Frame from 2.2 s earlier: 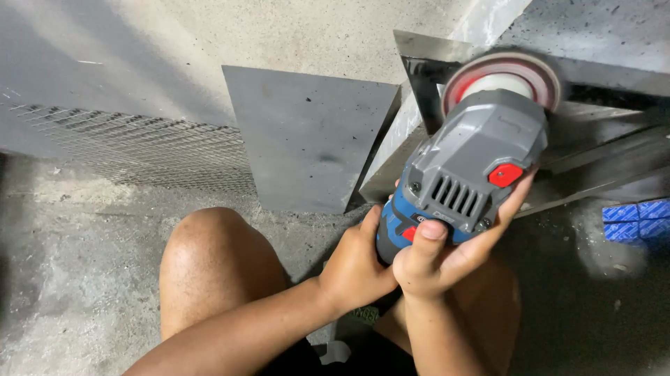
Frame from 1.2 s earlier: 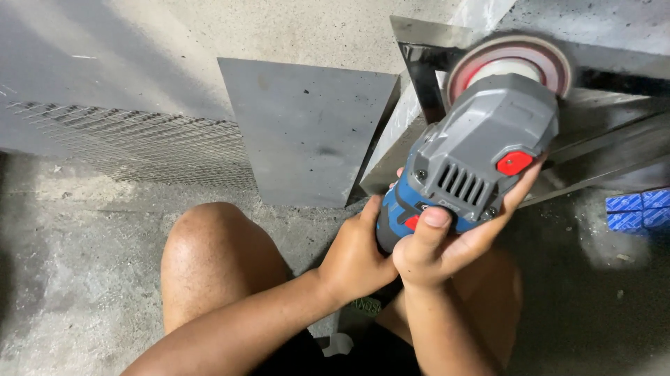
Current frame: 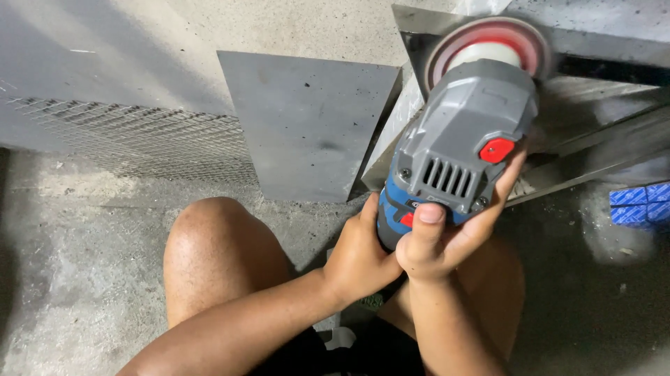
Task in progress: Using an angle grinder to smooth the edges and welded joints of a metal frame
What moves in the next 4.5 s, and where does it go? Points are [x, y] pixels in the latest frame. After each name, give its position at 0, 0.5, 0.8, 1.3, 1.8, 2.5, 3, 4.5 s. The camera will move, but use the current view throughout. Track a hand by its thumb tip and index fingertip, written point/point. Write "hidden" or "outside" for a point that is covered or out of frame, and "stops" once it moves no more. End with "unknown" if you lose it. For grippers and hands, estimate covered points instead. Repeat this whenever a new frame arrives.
blue and gray angle grinder: [457, 150] [452, 148] [476, 153] [472, 150] [462, 146] [483, 161] [458, 149] [442, 145]
right hand: [430, 208]/[514, 149] [427, 207]/[511, 144] [451, 210]/[531, 152] [440, 211]/[528, 151] [430, 207]/[519, 145] [456, 222]/[543, 162] [429, 209]/[517, 147] [420, 205]/[500, 129]

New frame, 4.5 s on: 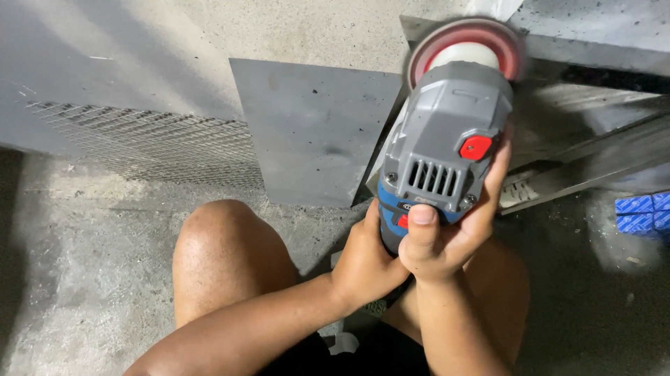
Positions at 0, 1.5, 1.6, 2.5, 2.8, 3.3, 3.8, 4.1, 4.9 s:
blue and gray angle grinder: [443, 149] [444, 148] [454, 148] [458, 150] [436, 146] [440, 147] [432, 144] [480, 141] [471, 140]
right hand: [421, 208]/[500, 134] [417, 205]/[502, 142] [426, 205]/[513, 147] [430, 208]/[515, 145] [409, 204]/[494, 131] [413, 206]/[497, 141] [414, 206]/[490, 135] [454, 197]/[538, 150] [443, 199]/[531, 143]

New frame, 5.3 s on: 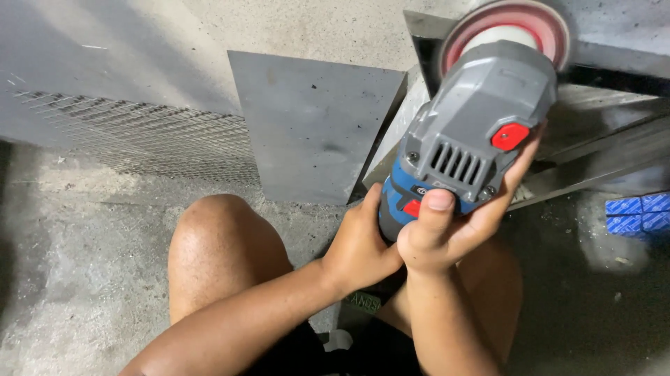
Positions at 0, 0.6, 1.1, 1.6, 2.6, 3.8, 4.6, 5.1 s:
blue and gray angle grinder: [468, 134] [450, 130] [483, 133] [432, 131] [494, 162] [491, 154] [509, 162] [483, 148]
left hand: [409, 238]/[397, 200] [410, 238]/[395, 189] [410, 241]/[399, 196] [407, 233]/[393, 183] [410, 249]/[403, 203] [414, 247]/[404, 202] [414, 247]/[410, 203] [420, 247]/[407, 203]
right hand: [440, 194]/[530, 136] [427, 195]/[508, 125] [455, 192]/[545, 142] [408, 194]/[494, 113] [471, 214]/[550, 173] [465, 204]/[550, 166] [483, 211]/[568, 184] [458, 212]/[542, 157]

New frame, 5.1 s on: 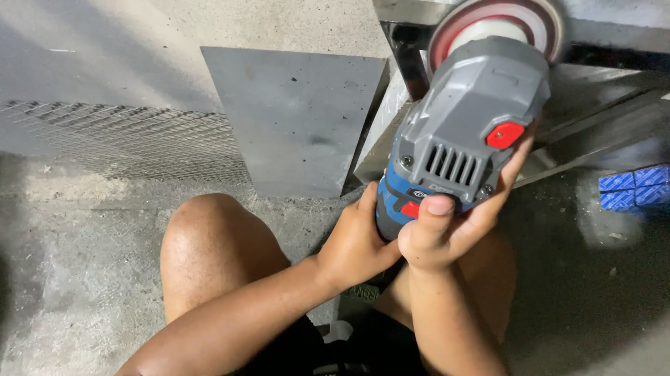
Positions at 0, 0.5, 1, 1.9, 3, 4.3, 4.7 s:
blue and gray angle grinder: [464, 134] [485, 125] [454, 122] [473, 120] [524, 122] [490, 125] [516, 127]
left hand: [408, 238]/[394, 195] [409, 243]/[398, 187] [411, 243]/[395, 192] [415, 240]/[397, 188] [418, 232]/[408, 185] [417, 239]/[399, 191] [419, 231]/[409, 185]
right hand: [440, 200]/[520, 139] [463, 182]/[545, 128] [433, 188]/[515, 111] [449, 187]/[530, 115] [504, 176]/[586, 142] [467, 187]/[542, 130] [496, 178]/[573, 144]

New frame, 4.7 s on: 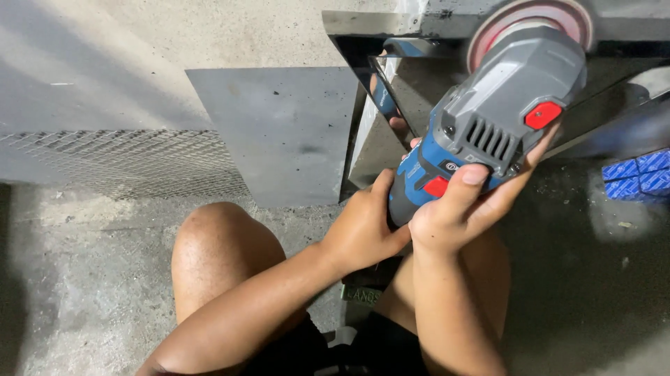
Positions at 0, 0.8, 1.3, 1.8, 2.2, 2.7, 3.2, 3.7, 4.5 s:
blue and gray angle grinder: [494, 117] [525, 122] [519, 123] [506, 118] [479, 128] [430, 134] [425, 130] [437, 127] [488, 133]
left hand: [410, 225]/[398, 180] [419, 225]/[412, 175] [419, 228]/[412, 180] [420, 229]/[406, 182] [414, 232]/[403, 185] [399, 232]/[387, 185] [401, 231]/[386, 176] [401, 229]/[386, 186] [408, 230]/[397, 185]
right hand: [477, 167]/[547, 129] [510, 171]/[578, 133] [499, 177]/[573, 134] [487, 175]/[559, 122] [457, 188]/[527, 129] [413, 197]/[484, 122] [409, 193]/[479, 110] [422, 193]/[489, 117] [471, 184]/[535, 137]

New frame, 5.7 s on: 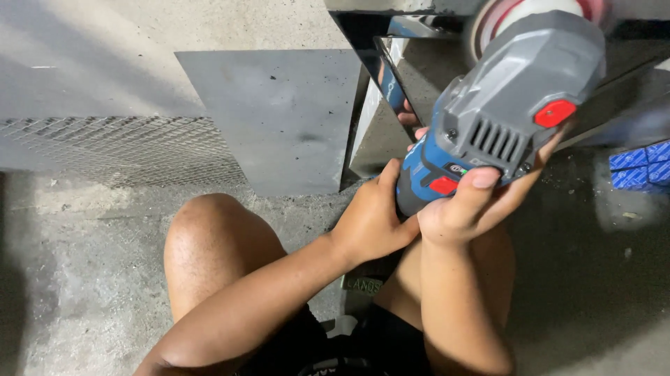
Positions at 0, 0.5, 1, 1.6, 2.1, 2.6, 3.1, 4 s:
blue and gray angle grinder: [506, 114] [496, 124] [529, 120] [524, 114] [538, 133] [526, 121] [535, 120] [561, 124]
left hand: [422, 215]/[408, 170] [423, 216]/[411, 173] [433, 215]/[424, 168] [425, 212]/[415, 173] [419, 216]/[420, 162] [420, 215]/[413, 168] [427, 216]/[417, 166] [434, 214]/[436, 169]
right hand: [488, 174]/[553, 120] [476, 176]/[542, 124] [508, 170]/[568, 126] [505, 161]/[570, 121] [522, 179]/[569, 138] [508, 171]/[548, 131] [526, 169]/[562, 123] [555, 173]/[585, 131]

